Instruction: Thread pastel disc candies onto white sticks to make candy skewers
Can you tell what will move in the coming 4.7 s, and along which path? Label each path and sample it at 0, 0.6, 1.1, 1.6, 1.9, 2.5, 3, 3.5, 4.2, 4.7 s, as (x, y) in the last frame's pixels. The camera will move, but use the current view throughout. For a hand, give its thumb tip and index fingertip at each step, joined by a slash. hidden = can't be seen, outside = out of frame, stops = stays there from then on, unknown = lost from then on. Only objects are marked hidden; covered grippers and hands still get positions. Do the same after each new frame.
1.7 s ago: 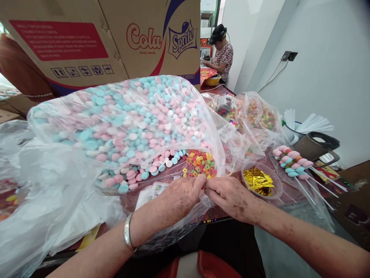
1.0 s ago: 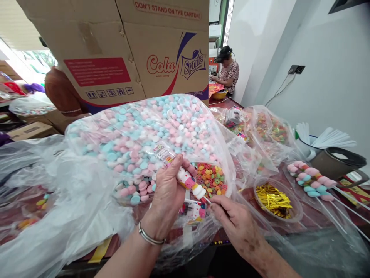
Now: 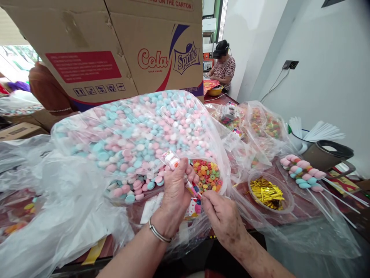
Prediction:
wrapped pink and white candy skewer: (180, 171) (183, 164) (182, 171) (175, 212) (194, 202) (185, 207) (190, 208) (215, 219) (203, 208) (184, 223)
gold twist tie: hidden hidden hidden hidden hidden hidden hidden (245, 179) (211, 192) hidden
left hand: (192, 157)/(186, 166) (209, 160)/(199, 169) (197, 168)/(196, 171) (178, 171)/(169, 173) (202, 207)/(201, 217) (203, 187)/(198, 195) (204, 187)/(199, 193) (227, 197)/(225, 205) (213, 189)/(210, 194) (206, 223)/(212, 226)
right hand: (209, 198)/(204, 206) (207, 190)/(206, 199) (197, 186)/(190, 179) (200, 200)/(201, 202) (206, 202)/(208, 207) (262, 179)/(259, 185) (263, 175)/(256, 178) (251, 171)/(253, 173) (214, 191)/(213, 202) (211, 220)/(207, 220)

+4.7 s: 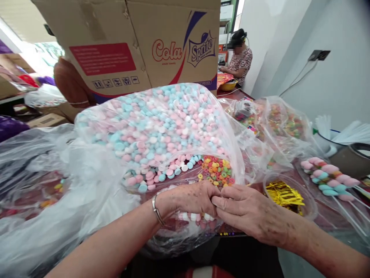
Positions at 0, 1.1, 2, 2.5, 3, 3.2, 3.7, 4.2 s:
wrapped pink and white candy skewer: (194, 216) (204, 182) outside hidden hidden hidden hidden hidden
printed clear candy wrapper: (180, 198) (180, 198) (180, 198) (192, 202) (196, 200) (201, 202) (218, 198) (217, 182)
left hand: (217, 219)/(224, 223) (198, 177)/(204, 198) unknown
right hand: (223, 216)/(217, 216) (210, 184)/(209, 190) (214, 200)/(214, 207) (220, 201)/(219, 210) (215, 195)/(211, 195) (217, 197)/(214, 200) (230, 187)/(237, 207) (360, 177)/(354, 179)

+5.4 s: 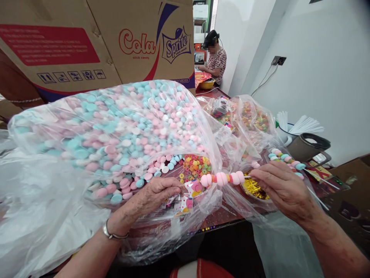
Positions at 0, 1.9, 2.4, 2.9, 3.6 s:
pink candy skewer: (223, 179) (205, 184) (204, 197) (199, 196) (190, 209)
printed clear candy wrapper: (182, 192) (185, 194) hidden hidden (183, 212)
left hand: (180, 189)/(182, 198) (189, 199)/(183, 203) unknown
right hand: (257, 180)/(247, 178) (236, 183)/(231, 184) (233, 186)/(233, 195) (228, 190)/(232, 201) (212, 202)/(212, 207)

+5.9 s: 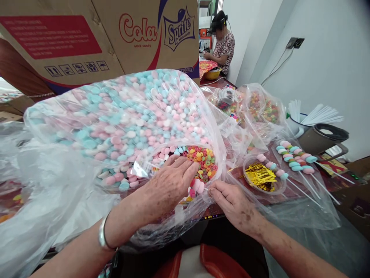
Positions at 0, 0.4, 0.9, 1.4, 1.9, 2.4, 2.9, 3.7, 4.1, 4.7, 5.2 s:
pink candy skewer: (188, 184) (184, 167) (176, 177) (179, 177) (178, 165) (169, 164) (174, 159) (167, 159) (172, 188) (177, 206) hidden
printed clear candy wrapper: (162, 174) (168, 156) (157, 166) (169, 168) (175, 161) (169, 164) (172, 156) (164, 157) (169, 188) (175, 209) hidden
left hand: (187, 185)/(202, 173) (175, 177)/(171, 184) (165, 149)/(164, 154) (174, 149)/(172, 158) (192, 164)/(192, 170) (165, 138)/(162, 146) (190, 153)/(187, 168) (188, 158)/(197, 151) (183, 174)/(191, 163) (202, 194)/(196, 206) (202, 197)/(207, 199)
right hand: (210, 189)/(212, 201) (210, 183)/(209, 196) (203, 191)/(202, 203) (204, 195)/(199, 201) (194, 182)/(193, 193) (198, 190)/(195, 196) (195, 183)/(192, 193) (192, 178)/(190, 163) (206, 183)/(203, 189) (204, 188)/(201, 185) (208, 197)/(212, 203)

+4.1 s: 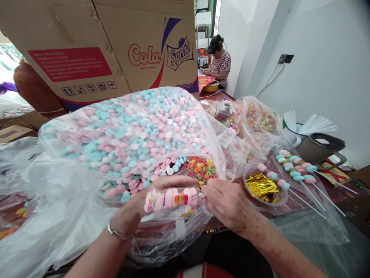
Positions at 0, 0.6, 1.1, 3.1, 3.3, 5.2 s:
pink candy skewer: (173, 199) (179, 219) hidden (189, 217) (187, 220) hidden
printed clear candy wrapper: (171, 199) (177, 221) hidden (187, 218) (185, 221) hidden
left hand: (184, 185)/(192, 174) (203, 205)/(198, 218) (203, 209)/(209, 211) (209, 205)/(211, 205) (207, 217)/(209, 215) (96, 275)/(98, 271)
right hand: (207, 194)/(204, 200) (205, 199)/(202, 196) (210, 208)/(214, 215) (218, 208)/(208, 202) (216, 215)/(207, 212) (185, 231)/(185, 246)

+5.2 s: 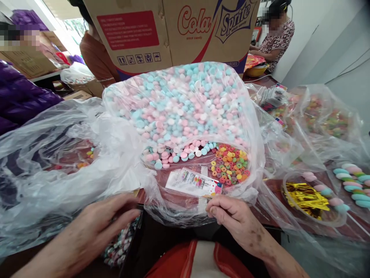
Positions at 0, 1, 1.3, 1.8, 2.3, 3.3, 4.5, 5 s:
pink and blue candy skewer: (325, 191) (325, 191) (325, 191) (325, 191) (325, 191) outside (246, 191) (228, 192)
printed clear candy wrapper: (193, 183) (204, 184) (205, 184) (214, 184) (229, 184) (228, 174) (216, 184) (219, 188)
left hand: (138, 212)/(139, 210) (201, 182)/(197, 182) (200, 176)/(195, 182) (217, 180)/(213, 169) (224, 182)/(213, 190) (223, 171)/(222, 179) (221, 176)/(216, 183) (231, 203)/(228, 201)
right hand: (212, 207)/(210, 219) (214, 210)/(212, 221) (224, 197)/(219, 200) (226, 181)/(221, 181) (242, 181)/(243, 197) outside (293, 200)/(277, 195) (262, 199)/(253, 199)

